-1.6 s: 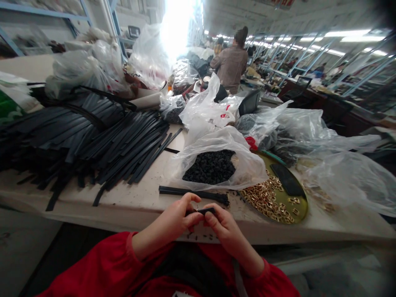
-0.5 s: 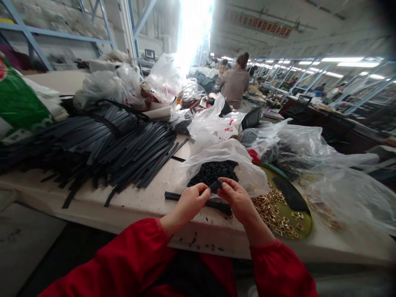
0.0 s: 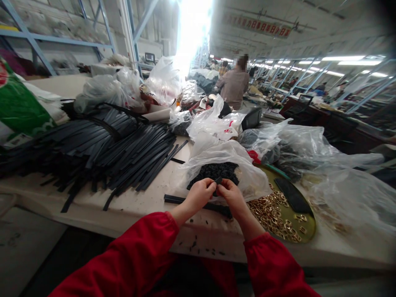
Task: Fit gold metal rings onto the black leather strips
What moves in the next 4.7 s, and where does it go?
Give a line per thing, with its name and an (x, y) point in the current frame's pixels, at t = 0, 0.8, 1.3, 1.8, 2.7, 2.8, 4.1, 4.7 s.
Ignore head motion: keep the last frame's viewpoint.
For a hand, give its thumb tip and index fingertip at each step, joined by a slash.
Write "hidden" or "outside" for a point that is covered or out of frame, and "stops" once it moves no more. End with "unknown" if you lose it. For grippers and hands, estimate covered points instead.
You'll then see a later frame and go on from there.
black leather strip: (214, 186) (211, 193) (211, 202) (207, 210) (212, 238) (211, 243) (206, 244) (210, 239)
small black loop: (218, 181) (217, 191) (217, 199) (213, 209) hidden hidden (212, 243) (214, 238)
left hand: (214, 183)/(216, 190) (212, 193)/(213, 199) (211, 203)/(210, 207) (207, 212)/(214, 209) (207, 234)/(203, 233) (207, 238)/(203, 236) (214, 254)/(210, 249) (206, 238)/(207, 250)
right hand: (217, 184)/(219, 182) (223, 192)/(221, 185) (220, 199)/(218, 192) (217, 208)/(216, 203) (219, 233)/(210, 239) (216, 235)/(210, 240) (217, 237)/(225, 249) (209, 244)/(211, 239)

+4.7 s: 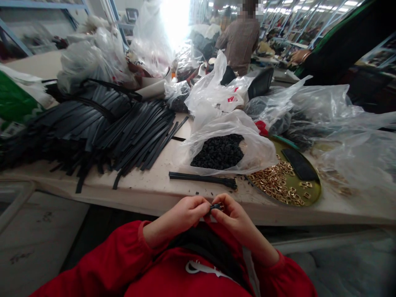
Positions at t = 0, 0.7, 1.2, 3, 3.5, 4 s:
black leather strip: (213, 207) (199, 211) (203, 240) hidden hidden (213, 220)
small black loop: (218, 206) (200, 211) (205, 242) hidden hidden hidden
left hand: (209, 206)/(211, 216) (197, 208)/(201, 208) (202, 237)/(207, 231) unknown
right hand: (212, 211)/(214, 207) (203, 207)/(206, 207) (208, 240)/(210, 235) unknown

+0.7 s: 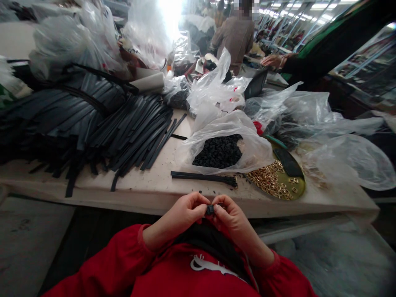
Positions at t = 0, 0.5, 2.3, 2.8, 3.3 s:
black leather strip: (209, 210) (220, 239) hidden hidden (221, 217)
small black loop: (210, 210) (222, 241) hidden hidden hidden
left hand: (207, 207)/(210, 207) (220, 237)/(222, 230) unknown
right hand: (214, 206)/(215, 206) (226, 238)/(225, 233) unknown

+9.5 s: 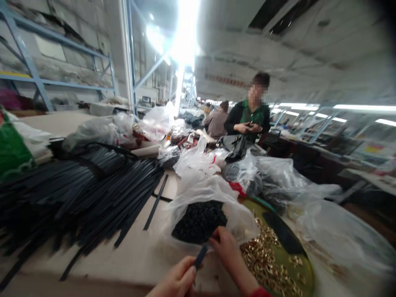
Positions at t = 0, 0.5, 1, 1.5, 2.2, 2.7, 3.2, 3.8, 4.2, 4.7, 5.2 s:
black leather strip: (200, 258) (201, 272) (203, 278) (205, 288) outside outside (221, 286) (217, 293) outside (207, 265) (205, 259)
small black loop: hidden (213, 270) (213, 275) (208, 286) hidden hidden hidden hidden hidden hidden hidden
left hand: (198, 264)/(201, 269) (201, 271)/(200, 284) (209, 279)/(205, 290) (206, 293)/outside unknown
right hand: (214, 238)/(214, 239) (220, 268)/(220, 271) (218, 273)/(215, 279) (211, 296)/(211, 292) unknown

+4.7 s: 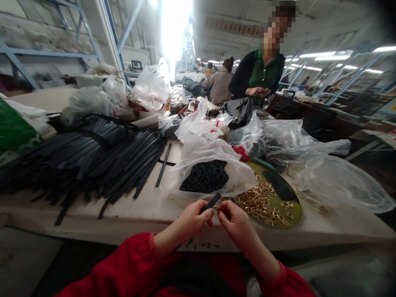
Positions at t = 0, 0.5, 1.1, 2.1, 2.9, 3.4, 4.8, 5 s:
black leather strip: (209, 205) (207, 202) (203, 206) (198, 213) (202, 228) (206, 232) (210, 228) (212, 225)
gold metal ring: (217, 209) (211, 208) (208, 212) (214, 210) hidden hidden (214, 224) (207, 225)
left hand: (215, 208)/(214, 212) (212, 209)/(211, 209) (208, 211)/(207, 216) (199, 215)/(198, 224) (204, 230)/(202, 244) (206, 234)/(206, 248) (208, 234)/(209, 238) (210, 230)/(209, 236)
right hand: (218, 210)/(218, 214) (214, 208)/(212, 211) (214, 214)/(208, 213) (216, 211)/(215, 205) (219, 216)/(216, 210) (218, 220)/(214, 215) (216, 223)/(211, 218) (211, 225)/(207, 220)

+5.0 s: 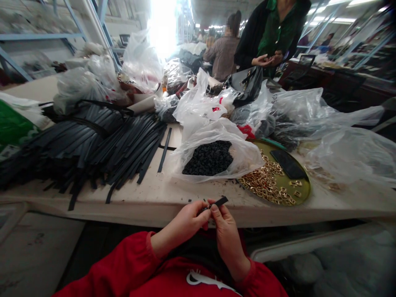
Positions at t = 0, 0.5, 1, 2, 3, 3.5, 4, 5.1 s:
black leather strip: (214, 206) (214, 208) (214, 208) (204, 189) (204, 175) (202, 183) (201, 185) (209, 203)
small black loop: hidden hidden hidden hidden (211, 180) (207, 186) (212, 188) (209, 203)
left hand: (211, 211)/(212, 217) (210, 214)/(208, 220) (211, 216)/(209, 218) (205, 191)/(204, 196) (208, 178)/(207, 181) (205, 184)/(205, 187) (204, 188)/(205, 193) (204, 202)/(202, 197)
right hand: (213, 207)/(209, 202) (216, 206)/(213, 209) (216, 209)/(213, 213) (225, 164)/(226, 164) (213, 175)/(211, 182) (209, 183)/(206, 188) (212, 189)/(212, 187) (216, 198)/(209, 200)

